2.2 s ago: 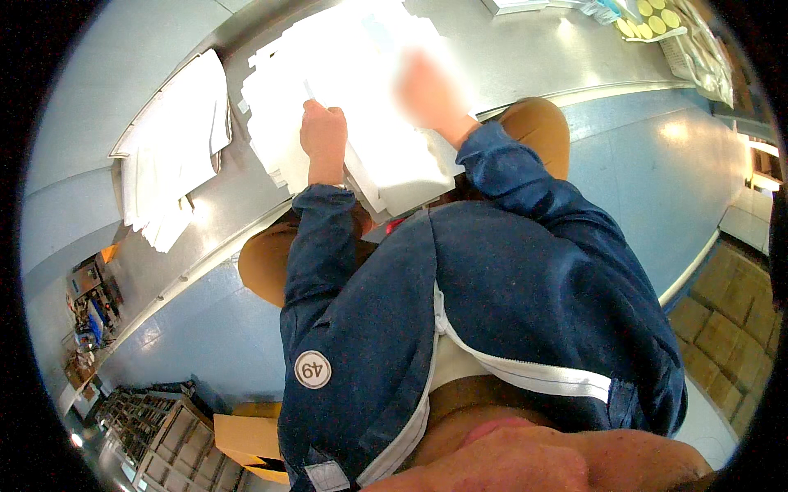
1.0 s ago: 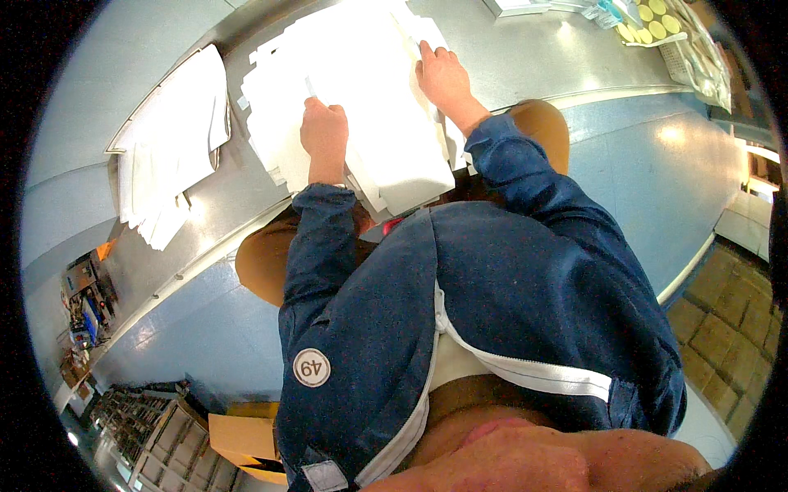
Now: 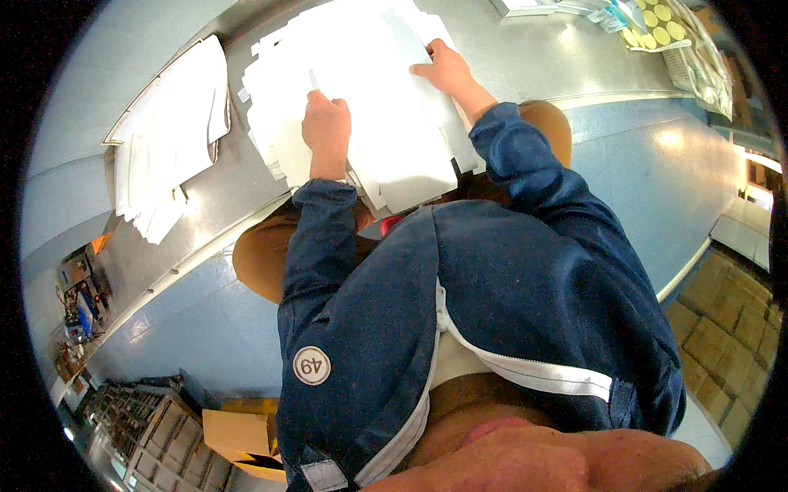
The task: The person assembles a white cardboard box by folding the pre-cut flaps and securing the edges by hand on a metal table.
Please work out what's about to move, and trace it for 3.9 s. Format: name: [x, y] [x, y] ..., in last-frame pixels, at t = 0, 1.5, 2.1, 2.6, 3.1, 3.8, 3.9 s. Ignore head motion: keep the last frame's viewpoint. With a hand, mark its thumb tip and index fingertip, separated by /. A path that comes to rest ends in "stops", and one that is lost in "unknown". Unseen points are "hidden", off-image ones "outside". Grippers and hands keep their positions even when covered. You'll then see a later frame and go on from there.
white cardboard box blank: [379, 105] [356, 96] [350, 93] [346, 88] [360, 93] [370, 98] [362, 101]
left hand: [335, 101]/[322, 104] [328, 100]/[302, 72] [319, 94]/[301, 60] [323, 92]/[303, 66] [321, 82]/[299, 63] [336, 157]/[351, 146] [339, 159]/[351, 147]
right hand: [412, 66]/[427, 49] [380, 83]/[379, 41] [367, 77]/[369, 68] [367, 76]/[364, 55] [407, 119]/[395, 118] [431, 118]/[414, 108] [432, 119]/[414, 109]

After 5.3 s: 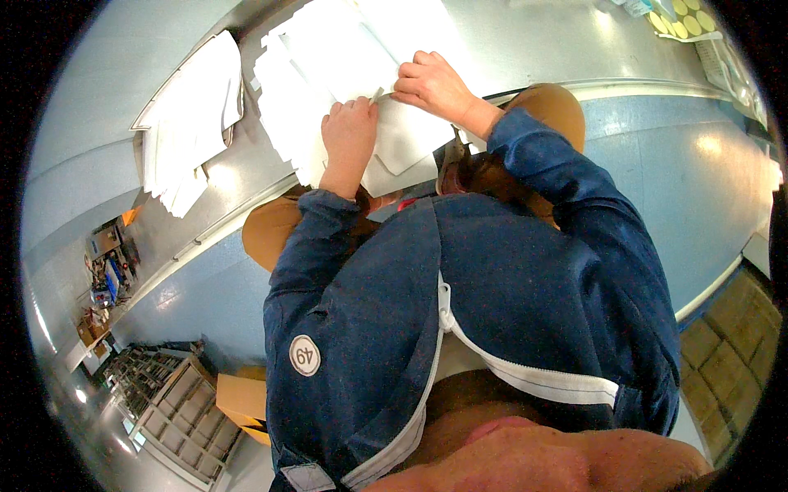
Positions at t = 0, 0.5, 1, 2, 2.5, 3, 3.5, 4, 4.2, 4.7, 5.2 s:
white cardboard box blank: [357, 76] [360, 78] [360, 85] [352, 88] stops
left hand: [373, 107]/[364, 112] [369, 117]/[363, 111] [375, 116]/[370, 108] [370, 114]/[369, 107] [340, 128]/[353, 108] [355, 134]/[358, 132] [355, 135]/[360, 134] [354, 136]/[358, 136] [356, 134]/[358, 135] [354, 135]/[366, 126] [365, 141]/[357, 109]
right hand: [397, 98]/[403, 89] [401, 100]/[403, 92] [401, 101]/[402, 92] [389, 117]/[378, 104] [381, 106]/[371, 102] [385, 106]/[376, 100] [416, 143]/[391, 132] [436, 132]/[404, 128] [425, 134]/[402, 128] [404, 131]/[389, 127] [391, 125]/[385, 120]

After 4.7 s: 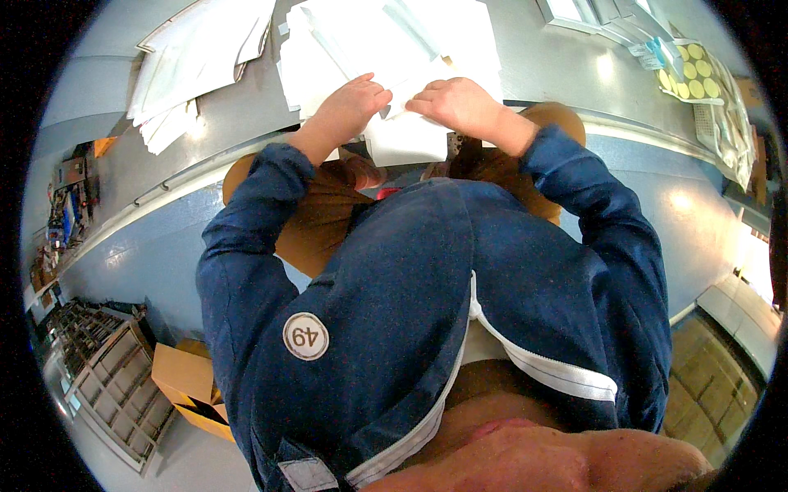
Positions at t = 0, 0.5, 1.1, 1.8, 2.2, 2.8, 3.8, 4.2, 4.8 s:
white cardboard box blank: [384, 59] [382, 59] [390, 62] [390, 66] [392, 73] [392, 70] [388, 60] [401, 61] [400, 66]
left hand: [372, 104]/[387, 99] [381, 113]/[385, 79] [376, 105]/[394, 78] [392, 99]/[397, 60] [396, 99]/[399, 59] [391, 105]/[377, 88] [393, 114]/[375, 88] [391, 113]/[379, 87] [384, 115]/[379, 90]
right hand: [427, 112]/[413, 104] [418, 102]/[411, 96] [409, 100]/[399, 93] [400, 112]/[392, 101] [402, 104]/[402, 103] [404, 98]/[400, 97] [398, 84]/[405, 74] [397, 103]/[395, 92] [399, 111]/[391, 97]

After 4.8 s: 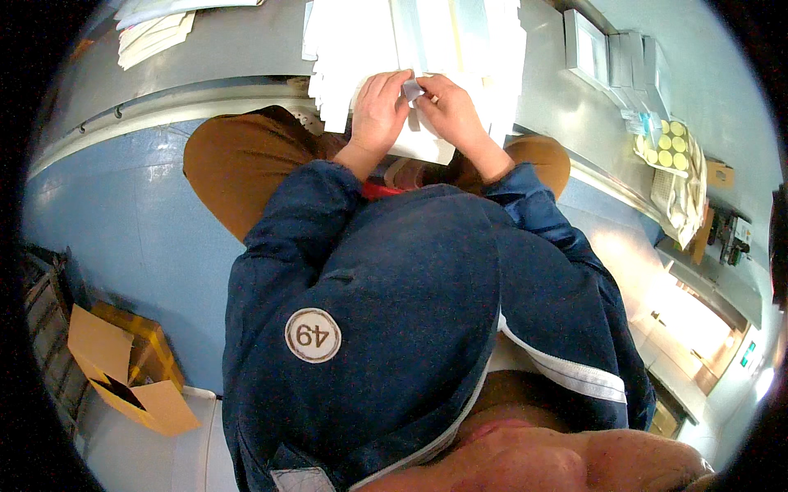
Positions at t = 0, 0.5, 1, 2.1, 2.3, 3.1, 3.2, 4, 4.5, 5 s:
white cardboard box blank: [438, 57] [451, 56] [459, 56] [444, 55] [443, 55] [545, 69] [554, 70] [606, 69] [607, 57] [622, 49]
left hand: [400, 97]/[409, 71] [401, 98]/[411, 74] [408, 104]/[411, 85] [420, 112]/[412, 97] [421, 115]/[411, 94] [513, 101]/[517, 38] [523, 105]/[529, 43] [598, 51]/[596, 27] [606, 59]/[597, 37] [629, 65]/[616, 35]
right hand: [417, 99]/[414, 82] [419, 101]/[417, 86] [426, 99]/[426, 92] [477, 114]/[428, 96] [467, 122]/[430, 96] [591, 99]/[571, 48] [598, 99]/[593, 47] [644, 76]/[647, 66] [624, 69]/[639, 70] [639, 77]/[652, 71]

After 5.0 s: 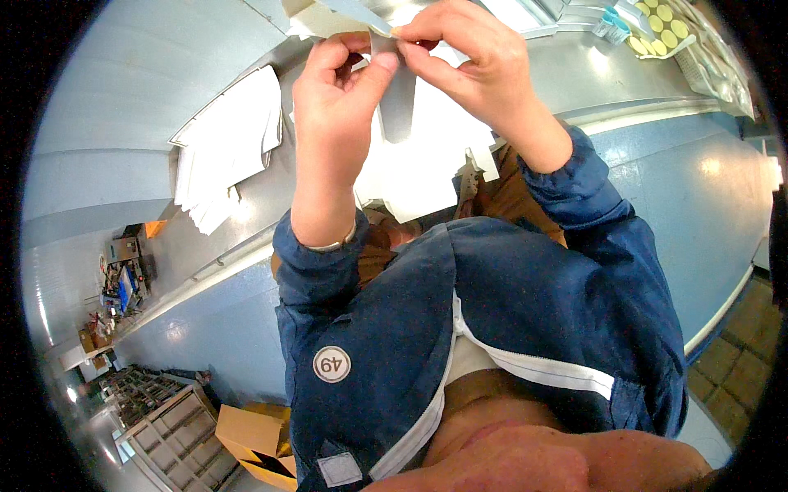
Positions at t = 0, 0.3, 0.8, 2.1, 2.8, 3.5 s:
white cardboard box blank: [376, 55] [375, 56] [372, 63] [395, 103] [448, 148] [452, 145]
left hand: [393, 55]/[379, 42] [382, 55]/[367, 42] [351, 25]/[357, 30] [408, 112]/[378, 53] [447, 156]/[462, 59] [445, 156]/[448, 58]
right hand: [408, 50]/[405, 34] [402, 41]/[401, 24] [403, 42]/[382, 19] [428, 90]/[367, 72] [464, 131]/[468, 108] [459, 142]/[455, 118]

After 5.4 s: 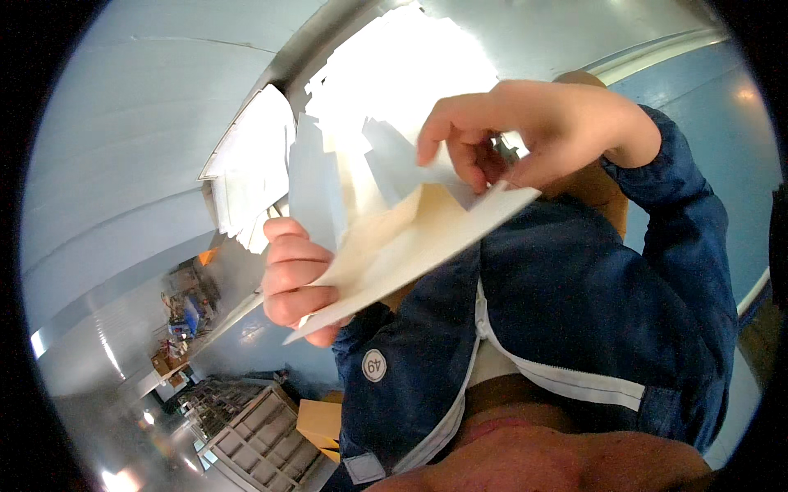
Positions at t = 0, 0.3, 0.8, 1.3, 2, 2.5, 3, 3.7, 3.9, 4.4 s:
white cardboard box blank: [382, 215] [418, 162] [425, 120] [421, 120] stops
left hand: [341, 311]/[330, 290] [408, 222]/[395, 218] [430, 185]/[434, 160] [428, 179]/[438, 152] [427, 182]/[438, 151] [425, 180]/[432, 152] [424, 180]/[432, 151] [435, 187]/[437, 154] [436, 188]/[441, 157] [438, 182]/[438, 151]
right hand: [492, 197]/[451, 181] [515, 137]/[471, 121] [493, 132]/[468, 125] [491, 131]/[460, 122] [490, 133]/[442, 134] [492, 134]/[441, 139] [489, 138]/[441, 135] [484, 134]/[439, 141] stops

